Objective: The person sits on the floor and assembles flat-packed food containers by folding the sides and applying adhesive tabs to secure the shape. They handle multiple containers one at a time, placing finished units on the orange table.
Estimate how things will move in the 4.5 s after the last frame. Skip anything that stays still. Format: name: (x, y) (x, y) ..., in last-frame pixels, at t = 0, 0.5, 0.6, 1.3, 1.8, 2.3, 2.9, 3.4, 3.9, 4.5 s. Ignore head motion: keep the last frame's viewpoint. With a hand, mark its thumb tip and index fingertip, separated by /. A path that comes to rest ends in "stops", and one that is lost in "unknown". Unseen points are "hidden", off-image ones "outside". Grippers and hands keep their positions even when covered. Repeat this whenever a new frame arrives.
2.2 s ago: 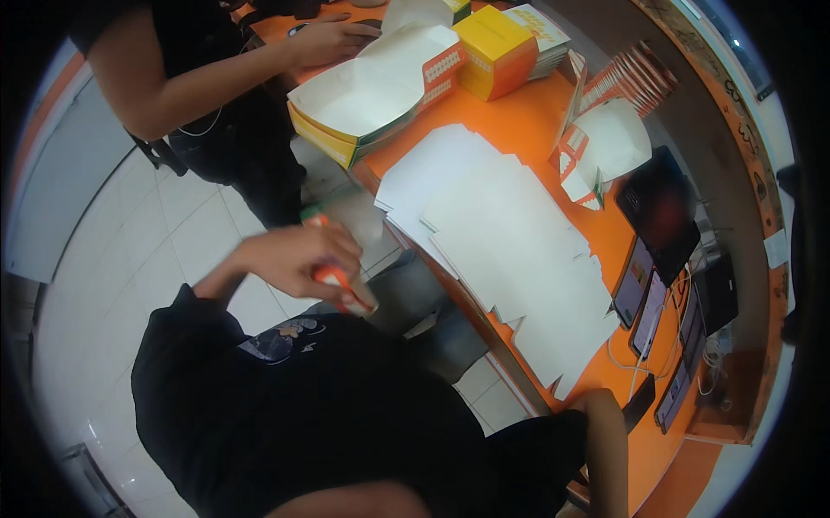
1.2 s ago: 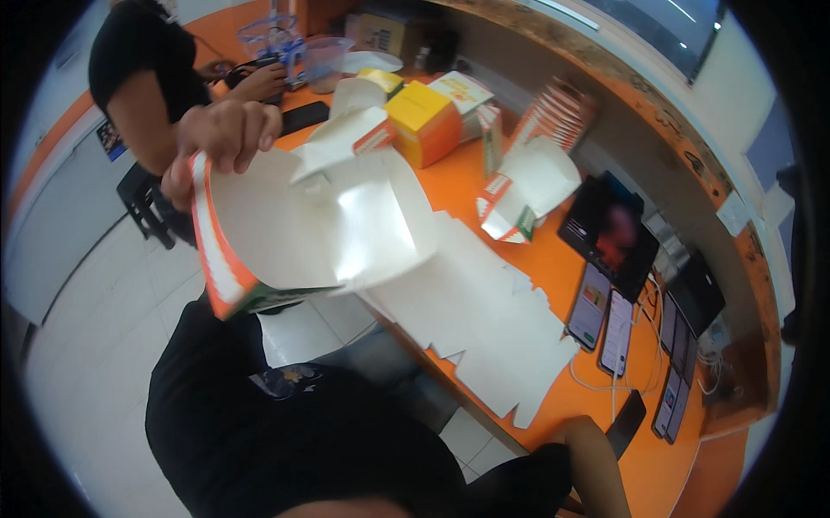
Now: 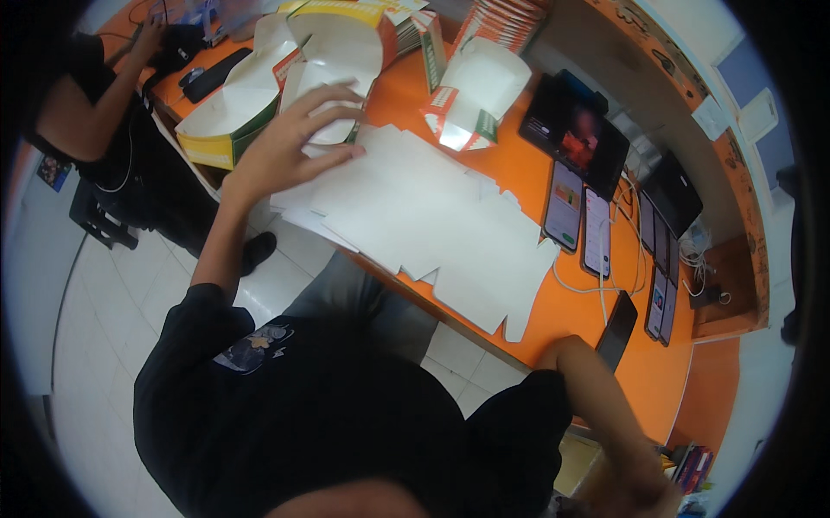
open clamshell food box: (331, 71) (326, 123) stops
stack of flat box blanks: (425, 223) (418, 219) (419, 218) (399, 238) (468, 328) (487, 375) (645, 106) (585, 137) (599, 168) (442, 332)
left hand: (350, 158)/(357, 127) (339, 246)/(350, 175) (339, 247)/(348, 173) (328, 257)/(315, 217) (377, 265)/(344, 222) (418, 237)/(410, 195) outside/(573, 7) (563, 90)/(547, 36) (536, 165)/(522, 106) (341, 321)/(342, 252)
right hand: outside (465, 235)/(487, 176) (456, 229)/(482, 171) (428, 243)/(446, 193) (449, 264)/(449, 252) (472, 301)/(451, 285) (699, 193)/(741, 187) (632, 197)/(672, 196) (598, 229)/(654, 223) (450, 384)/(526, 358)

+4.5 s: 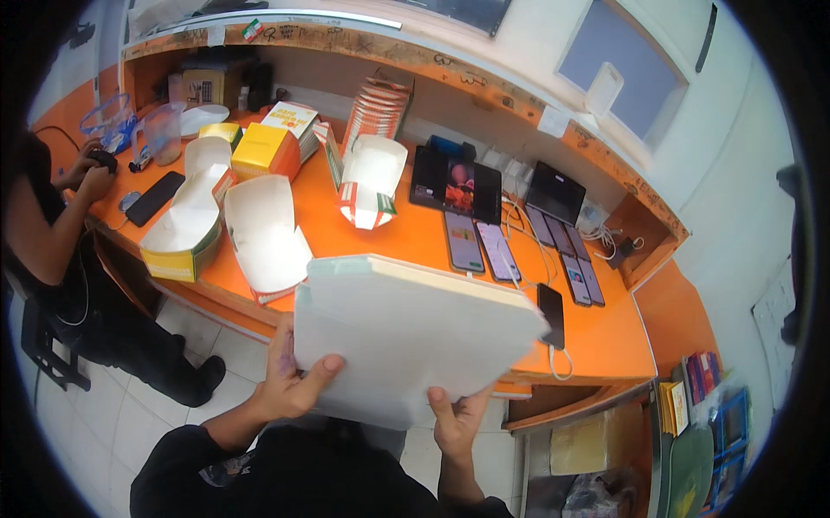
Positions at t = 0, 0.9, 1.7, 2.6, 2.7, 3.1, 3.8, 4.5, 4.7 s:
stack of flat box blanks: (409, 339) (338, 429) (348, 398) (347, 353) stops
yellow, green and orange box blank: hidden hidden hidden (343, 407) (345, 406) (344, 422) (337, 448) (367, 402) (356, 400)
left hand: (338, 358)/(321, 313) (326, 385)/(315, 362) (349, 379)/(348, 361) (345, 374)/(346, 357) (344, 373)/(348, 359) (330, 445)/(331, 435) (310, 466)/(335, 440) (329, 422)/(326, 410) (315, 395)/(319, 388)
right hand: (432, 388)/(479, 349) (367, 411)/(374, 401) (365, 373)/(369, 364) (364, 386)/(373, 370) (367, 383)/(372, 373) (351, 442)/(350, 436) (354, 471)/(348, 472) (407, 412)/(396, 400) (376, 433)/(382, 413)

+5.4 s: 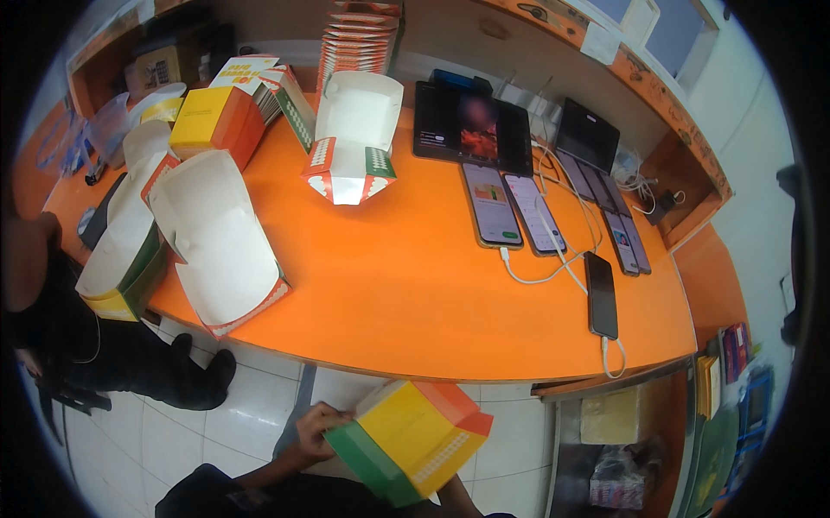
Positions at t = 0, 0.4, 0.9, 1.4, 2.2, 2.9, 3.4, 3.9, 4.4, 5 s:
yellow, green and orange box blank: (409, 438) (416, 431) (440, 452) (425, 449) (382, 419) (363, 424) (369, 430) (366, 440) (365, 446) (371, 442)
left hand: (349, 427)/(347, 419) (361, 442)/(369, 426) (387, 468)/(399, 439) (377, 478)/(371, 424) (342, 433)/(325, 381) (312, 397)/(321, 365) (339, 377)/(352, 354) (386, 390)/(385, 383) (367, 383)/(359, 362) (360, 388)/(354, 368)
right hand: (410, 428)/(428, 409) (408, 428)/(417, 407) (389, 425)/(389, 406) (433, 415)/(438, 395) (424, 414)/(429, 387) (384, 388)/(391, 369) (415, 499)/(422, 455) outside (377, 387)/(376, 377) (385, 384)/(392, 367)

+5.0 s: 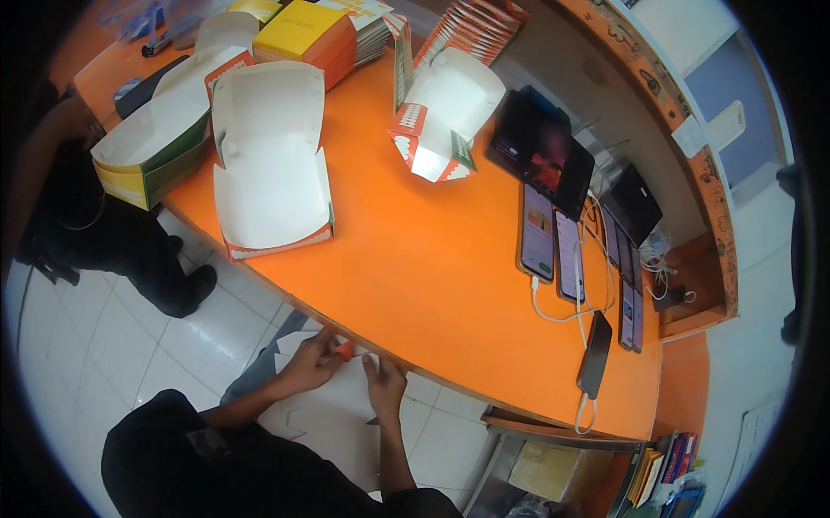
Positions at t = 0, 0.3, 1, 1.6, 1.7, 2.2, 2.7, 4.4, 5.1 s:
yellow, green and orange box blank: (331, 412) (336, 416) (339, 420) (344, 428) (345, 426) (346, 427) (343, 428) (341, 416) (356, 425)
left hand: (342, 356)/(343, 334) (347, 363)/(349, 345) (344, 375)/(344, 347) (358, 389)/(357, 382) (358, 390)/(358, 384) (369, 387)/(365, 372) (372, 383)/(374, 365) (368, 386)/(373, 376) (353, 373)/(363, 350)
right hand: (364, 360)/(378, 346) (373, 368)/(384, 359) (375, 381)/(376, 379) (374, 379)/(372, 377) (378, 378)/(374, 379) (381, 378)/(381, 373) (385, 376)/(387, 376) (372, 378)/(395, 353) (409, 385)/(406, 377)

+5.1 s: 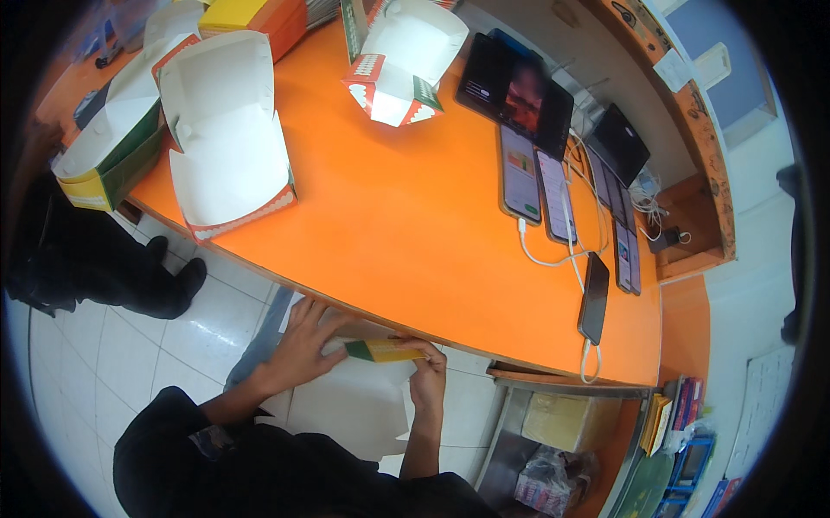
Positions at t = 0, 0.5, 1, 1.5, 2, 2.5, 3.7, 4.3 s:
yellow, green and orange box blank: (357, 395) (338, 399) (340, 393) (344, 399) (343, 401) (339, 402) (334, 396) (351, 395)
left hand: (345, 341)/(352, 316) (345, 340)/(362, 324) (354, 331)/(353, 322) (363, 344)/(362, 329) (364, 351)/(362, 339) (364, 354)/(365, 341) (357, 341)/(361, 315) (354, 352)/(360, 340)
right hand: (405, 347)/(402, 339) (367, 336)/(375, 327) (366, 337)/(369, 327) (376, 344)/(375, 339) (372, 349)/(373, 346) (373, 353)/(375, 347) (344, 359)/(353, 340) (370, 355)/(375, 345)

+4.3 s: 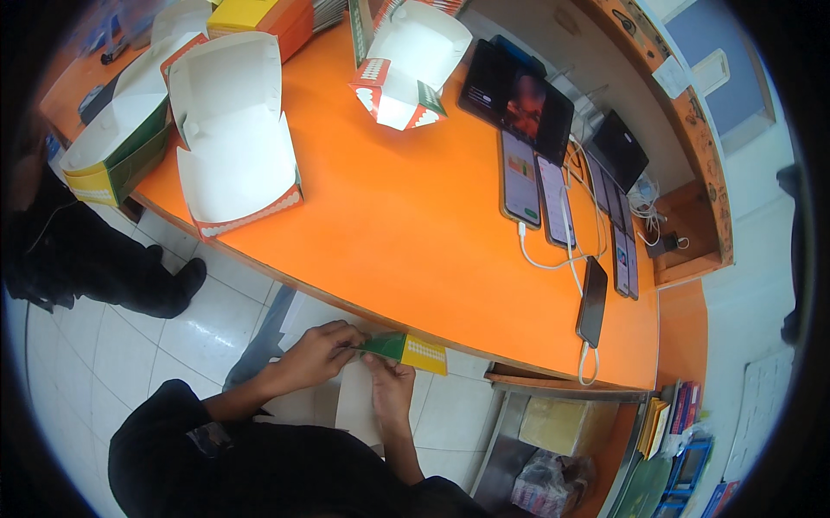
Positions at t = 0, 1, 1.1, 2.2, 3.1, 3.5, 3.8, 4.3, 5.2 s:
yellow, green and orange box blank: (350, 395) (340, 395) (341, 394) (323, 390) stops
left hand: (354, 352)/(360, 341) (356, 355)/(363, 339) (358, 359)/(365, 337) (338, 335)/(329, 330) (337, 352)/(334, 350) (329, 355)/(331, 353) (325, 350)/(327, 347) (333, 340)/(335, 338) (338, 355)/(334, 338)
right hand: (370, 356)/(375, 346) (362, 359)/(370, 349) (366, 357)/(376, 348) (334, 363)/(343, 358) (339, 366)/(337, 355) (340, 361)/(338, 353) (340, 355)/(336, 350) (339, 348)/(340, 346) (340, 345)/(337, 336)

